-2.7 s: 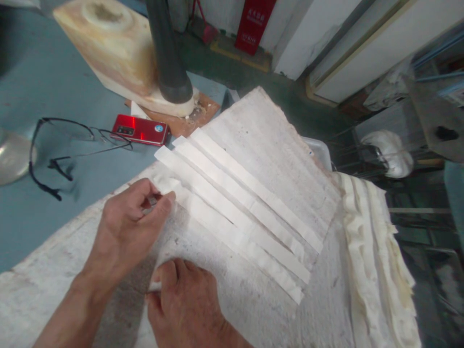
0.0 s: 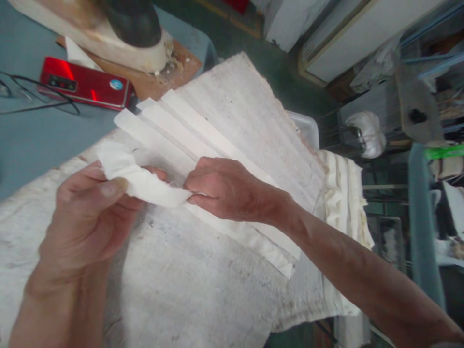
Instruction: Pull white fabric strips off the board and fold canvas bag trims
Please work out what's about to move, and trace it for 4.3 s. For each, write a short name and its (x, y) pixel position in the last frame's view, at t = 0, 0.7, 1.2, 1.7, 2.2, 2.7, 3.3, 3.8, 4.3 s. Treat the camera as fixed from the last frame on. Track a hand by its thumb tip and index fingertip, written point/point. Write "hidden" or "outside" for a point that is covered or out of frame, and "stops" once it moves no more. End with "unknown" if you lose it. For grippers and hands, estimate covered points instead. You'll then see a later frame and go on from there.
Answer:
white fabric strip: (190, 203) (197, 213) (201, 221) (215, 234) (236, 220) (246, 228) (227, 215) (246, 230) (259, 256)
left hand: (155, 181)/(142, 164) (147, 180)/(154, 172) unknown
right hand: (187, 195)/(196, 201) (198, 223)/(224, 216) (204, 234)/(232, 222) (211, 237)/(229, 229) (232, 239)/(245, 231) (236, 240)/(258, 227) (243, 229)/(269, 234) (256, 248)/(268, 237) unknown

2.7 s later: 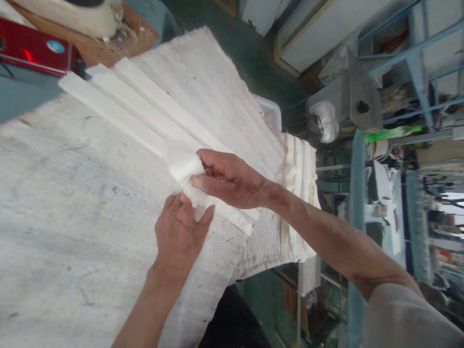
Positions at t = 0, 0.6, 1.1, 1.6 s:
white fabric strip: (191, 182) (186, 182) (199, 190) (203, 202)
right hand: (180, 188)/(204, 183) (189, 182)/(210, 185) (188, 185)/(206, 184) (186, 174)/(205, 178)

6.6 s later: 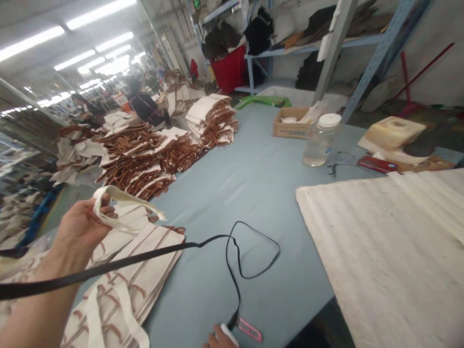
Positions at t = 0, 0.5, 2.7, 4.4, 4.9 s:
white fabric strip: (117, 228) (160, 215) hidden hidden hidden
right hand: outside outside outside (367, 259)/(363, 253) (367, 247)/(368, 247)

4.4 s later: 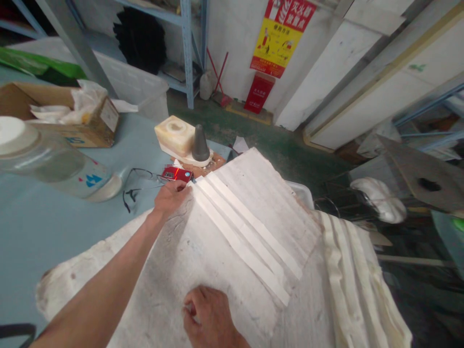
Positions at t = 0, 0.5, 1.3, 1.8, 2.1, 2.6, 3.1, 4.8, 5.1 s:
white fabric strip: (238, 244) (238, 244) (241, 245) (242, 245) (238, 244) (234, 234) (236, 239) (236, 227) (235, 224)
right hand: (188, 316)/(184, 309) (174, 321)/(178, 313) (164, 243)/(176, 222) (163, 243)/(178, 221) (168, 241)/(177, 224) (207, 195)/(204, 185) (202, 198)/(205, 198) (230, 200)/(235, 202) (231, 200)/(238, 203)

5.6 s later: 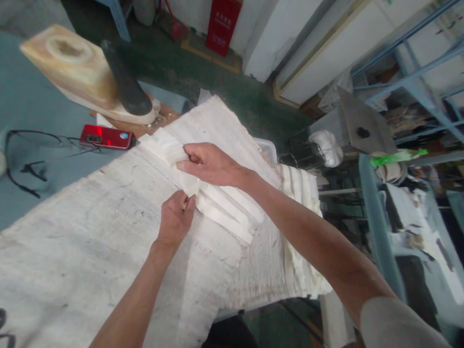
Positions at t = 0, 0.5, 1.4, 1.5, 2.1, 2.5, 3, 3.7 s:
white fabric strip: (190, 188) (185, 186) (174, 188) (177, 190) (183, 191) (197, 195) (199, 199) (210, 255)
left hand: (199, 194)/(192, 204) (199, 200)/(197, 197) (196, 197)/(193, 199) (198, 197)/(196, 200) (201, 206)/(188, 216) (213, 210)/(205, 208) (213, 208)/(211, 202) (212, 257)/(208, 246)

